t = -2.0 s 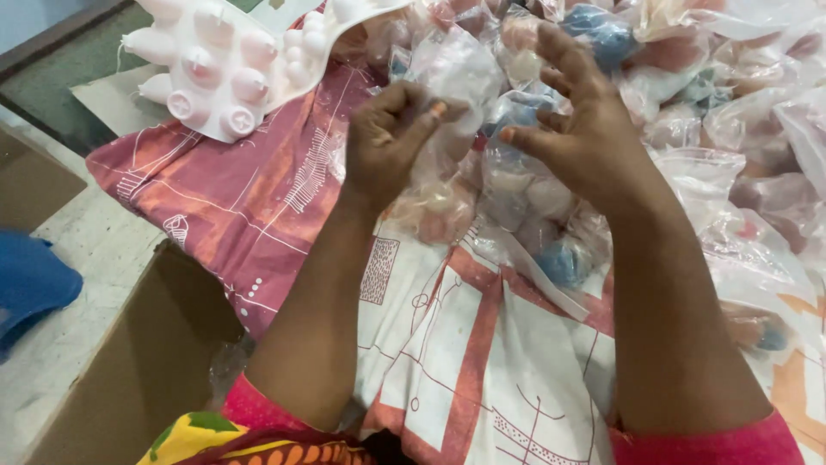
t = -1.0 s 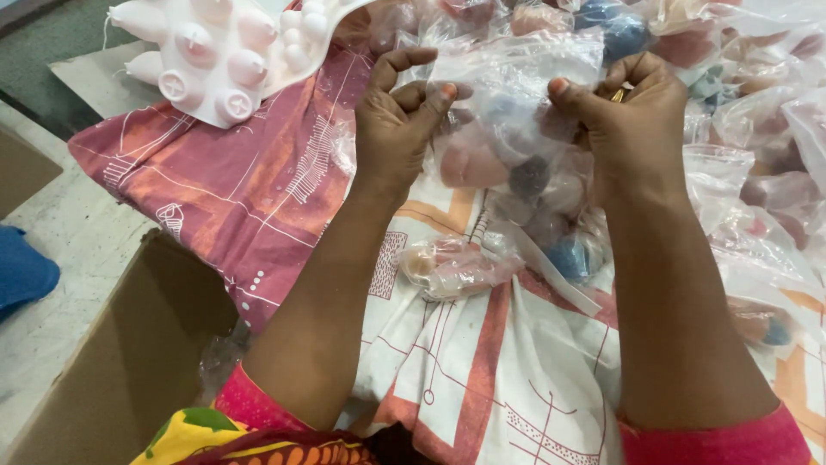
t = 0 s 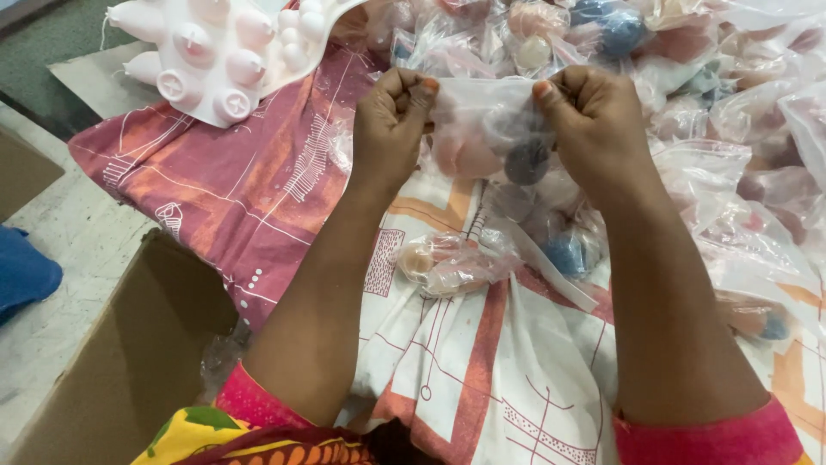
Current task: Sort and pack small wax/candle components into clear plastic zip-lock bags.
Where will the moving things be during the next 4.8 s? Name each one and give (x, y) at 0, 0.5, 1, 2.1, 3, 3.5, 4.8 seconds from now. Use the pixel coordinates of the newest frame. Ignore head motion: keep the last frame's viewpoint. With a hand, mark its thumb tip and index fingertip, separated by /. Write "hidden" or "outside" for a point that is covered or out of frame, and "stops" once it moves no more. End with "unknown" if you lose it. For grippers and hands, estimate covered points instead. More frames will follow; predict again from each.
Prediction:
zip bag with pink and dark blue wax pieces: (490, 129) (495, 119) (490, 112) (235, 345) hidden hidden hidden
zip bag with cream and orange wax pieces: (454, 264) (454, 264) (454, 264) (454, 264) (454, 264) (454, 264) (507, 148)
left hand: (433, 82)/(437, 91) (478, 137)/(442, 43) (462, 110)/(432, 47) (226, 335)/(225, 327) (227, 339)/(234, 328) (366, 249)/(362, 181) (473, 127)/(485, 151)
right hand: (537, 84)/(531, 111) (553, 77)/(548, 92) (494, 128)/(507, 87) (243, 365)/(250, 336) (235, 355)/(241, 338) (391, 264)/(368, 230) (563, 111)/(590, 108)

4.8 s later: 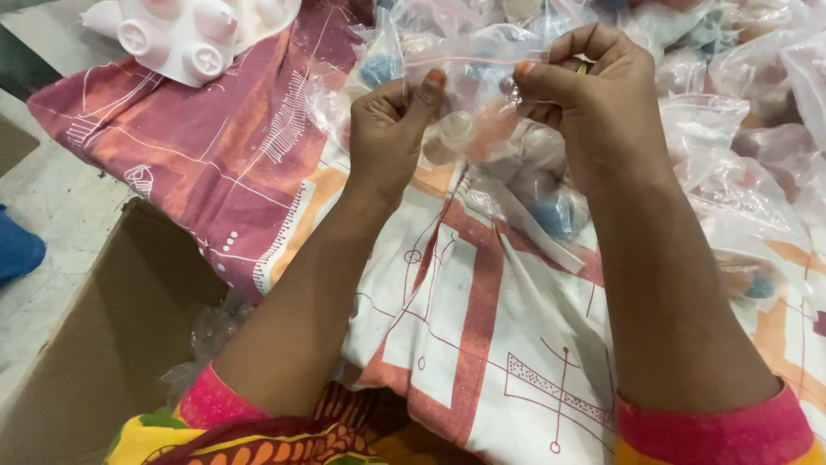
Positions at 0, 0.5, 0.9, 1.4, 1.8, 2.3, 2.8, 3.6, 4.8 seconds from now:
zip bag with cream and orange wax pieces: (471, 103) (466, 102) (454, 115) (460, 126) (467, 128) (466, 133) (457, 135) (449, 127) (121, 360)
left hand: (436, 81)/(450, 108) (424, 75)/(422, 119) (404, 70)/(433, 88) (426, 83)/(429, 87) (436, 91)/(437, 91) (454, 106)/(451, 99) (460, 113)/(460, 104) (404, 87)/(412, 92) (58, 339)/(68, 326)
right hand: (525, 63)/(551, 59) (526, 51)/(522, 49) (490, 105)/(506, 59) (502, 93)/(506, 64) (502, 98)/(507, 98) (487, 108)/(490, 108) (475, 110)/(474, 109) (505, 83)/(509, 94) (117, 380)/(144, 338)

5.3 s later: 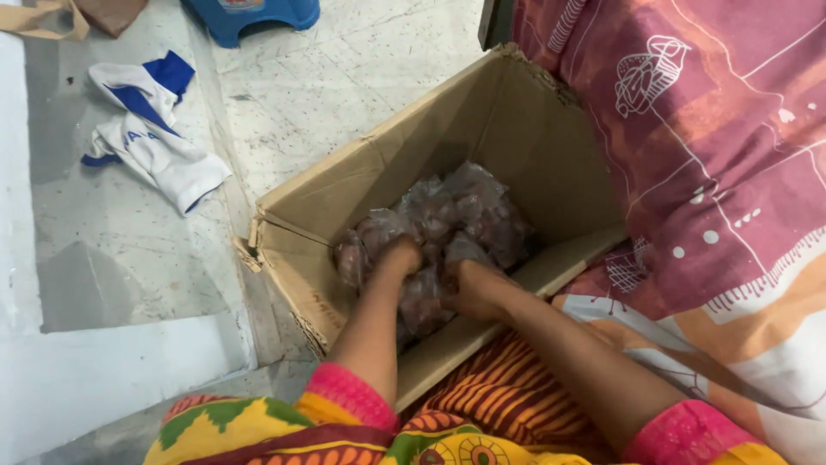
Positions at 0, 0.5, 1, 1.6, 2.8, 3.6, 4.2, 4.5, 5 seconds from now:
left hand: (420, 249)/(416, 244) (424, 234)/(413, 225) outside outside outside outside outside outside outside
right hand: (437, 303)/(448, 280) (424, 257)/(436, 230) outside outside outside outside outside outside outside

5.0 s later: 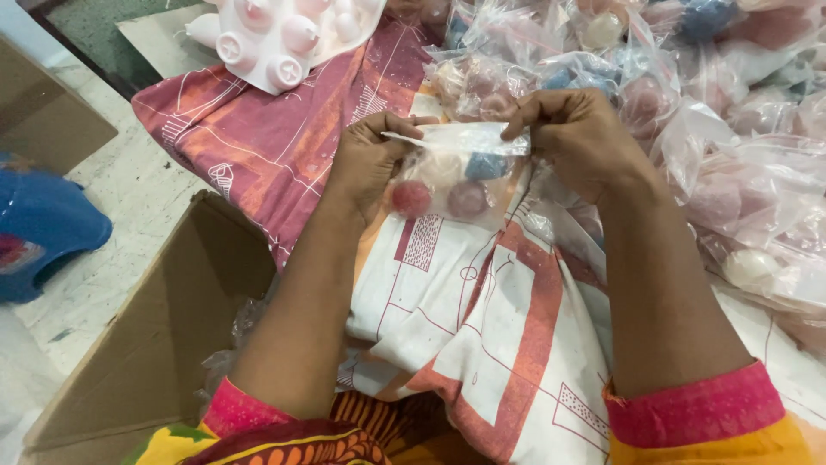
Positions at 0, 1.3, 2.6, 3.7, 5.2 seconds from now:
zip bag with red, blue, cream and mauve wax pieces: (452, 174) (464, 121) (171, 261) (309, 353) hidden
left hand: (419, 145)/(416, 136) (412, 134)/(407, 109) (175, 293)/(187, 269) (308, 372)/(306, 374) (435, 82)/(427, 60)
right hand: (525, 142)/(506, 131) (491, 124)/(473, 108) (183, 277)/(202, 243) (275, 335)/(293, 315) (526, 55)/(573, 34)

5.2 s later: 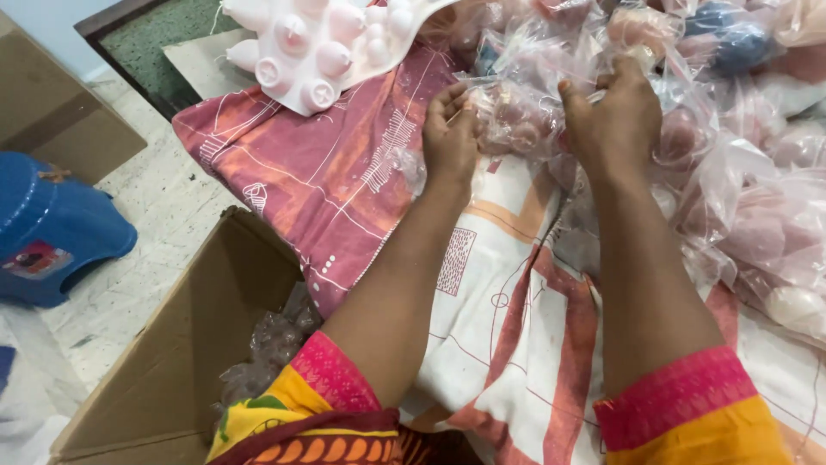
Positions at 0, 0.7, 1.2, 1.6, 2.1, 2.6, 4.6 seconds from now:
zip bag with dusty pink wax pieces: (514, 119) (520, 83) (503, 106) (490, 105) (484, 119) (486, 120) (287, 359)
left hand: (472, 104)/(465, 84) (480, 83)/(490, 90) (462, 73)/(478, 91) (449, 72)/(464, 88) (453, 73)/(414, 45) (479, 77)/(443, 44) (291, 373)/(284, 368)
right hand: (559, 83)/(603, 66) (556, 48)/(573, 53) (561, 68)/(579, 67) (553, 74)/(559, 67) (512, 126)/(518, 88) (519, 92)/(516, 111) (267, 362)/(265, 350)

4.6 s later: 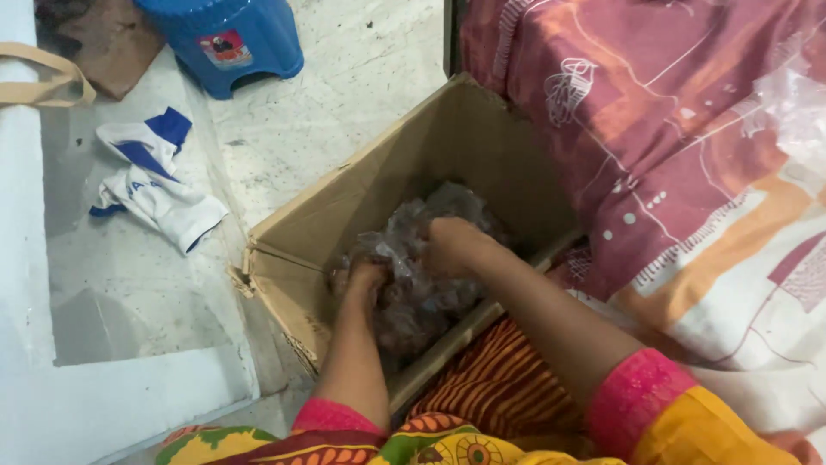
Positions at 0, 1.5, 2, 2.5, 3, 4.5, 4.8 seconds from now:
left hand: (385, 266)/(378, 258) outside outside outside outside outside outside
right hand: (424, 259)/(418, 246) outside outside outside outside outside outside

